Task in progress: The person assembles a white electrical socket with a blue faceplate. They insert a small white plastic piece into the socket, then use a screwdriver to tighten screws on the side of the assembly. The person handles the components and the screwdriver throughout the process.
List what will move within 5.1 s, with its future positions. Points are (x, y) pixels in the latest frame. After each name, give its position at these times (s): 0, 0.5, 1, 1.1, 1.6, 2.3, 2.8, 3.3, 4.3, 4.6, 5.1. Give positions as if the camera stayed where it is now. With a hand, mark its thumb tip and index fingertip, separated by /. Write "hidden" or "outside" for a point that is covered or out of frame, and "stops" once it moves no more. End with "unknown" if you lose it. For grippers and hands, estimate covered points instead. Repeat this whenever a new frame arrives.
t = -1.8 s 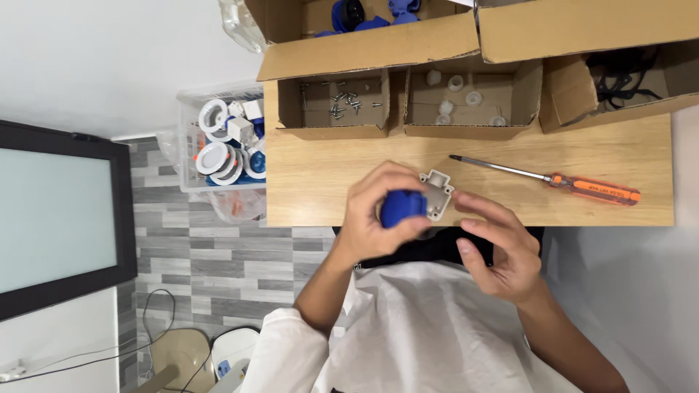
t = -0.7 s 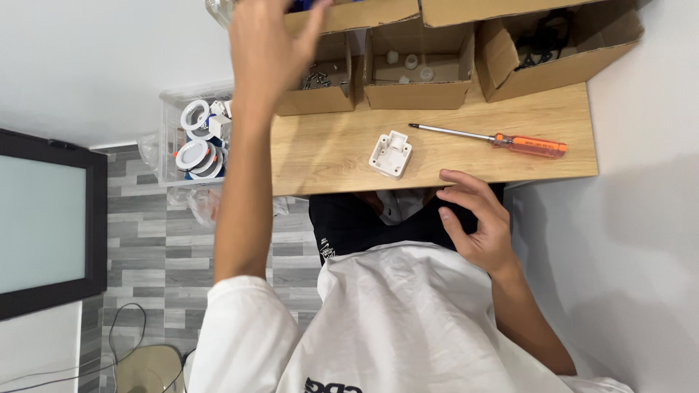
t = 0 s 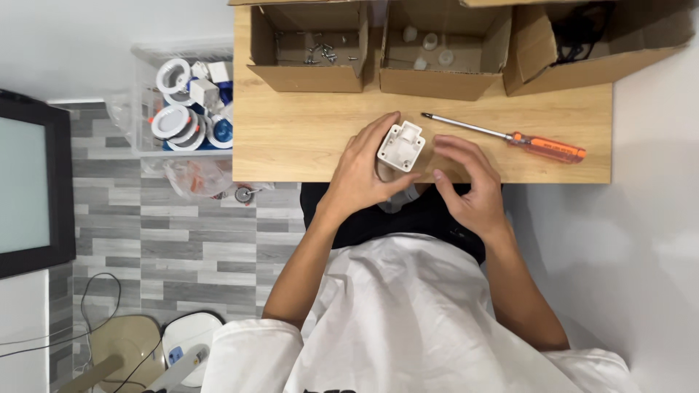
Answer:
white square socket housing: (401, 147) (410, 135) (406, 124) (407, 121) (411, 116) (420, 117) (422, 119) (423, 120) (419, 135) stops
left hand: (420, 182)/(399, 116) (432, 158)/(404, 114) (427, 140)/(398, 101) (427, 137)/(399, 100) (431, 138)/(403, 93) (411, 142)/(410, 94) (401, 137)/(409, 99) (399, 128)/(413, 94) (405, 147)/(401, 105) (409, 153)/(399, 104) (416, 161)/(401, 101)
right hand: (435, 169)/(435, 145) (434, 144)/(425, 115) (424, 146)/(422, 110) (423, 145)/(422, 108) (427, 140)/(425, 106) (433, 144)/(433, 107) (433, 156)/(447, 110) (425, 159)/(450, 114) (441, 163)/(443, 122) (441, 160)/(438, 122) (446, 153)/(435, 122)

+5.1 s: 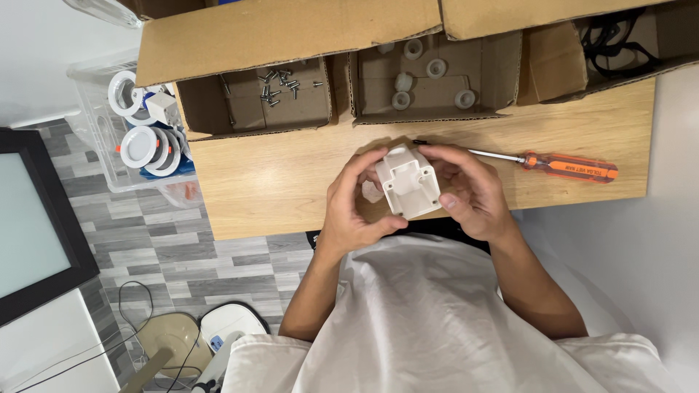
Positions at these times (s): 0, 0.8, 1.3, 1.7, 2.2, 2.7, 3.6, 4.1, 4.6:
white square socket housing: (408, 182) (410, 176) (406, 178) (409, 187) (416, 185) (406, 192) stops
left hand: (410, 229)/(382, 144) (407, 216)/(382, 147) (396, 217)/(384, 145) (404, 220)/(392, 157) (405, 208)/(404, 159) (388, 207)/(399, 154) (385, 213)/(397, 166) stops
right hand: (444, 198)/(428, 149) (443, 195)/(436, 145) (410, 206)/(431, 160) (408, 225)/(434, 147) (406, 218)/(435, 154) (397, 208)/(413, 171) (397, 208)/(400, 185) stops

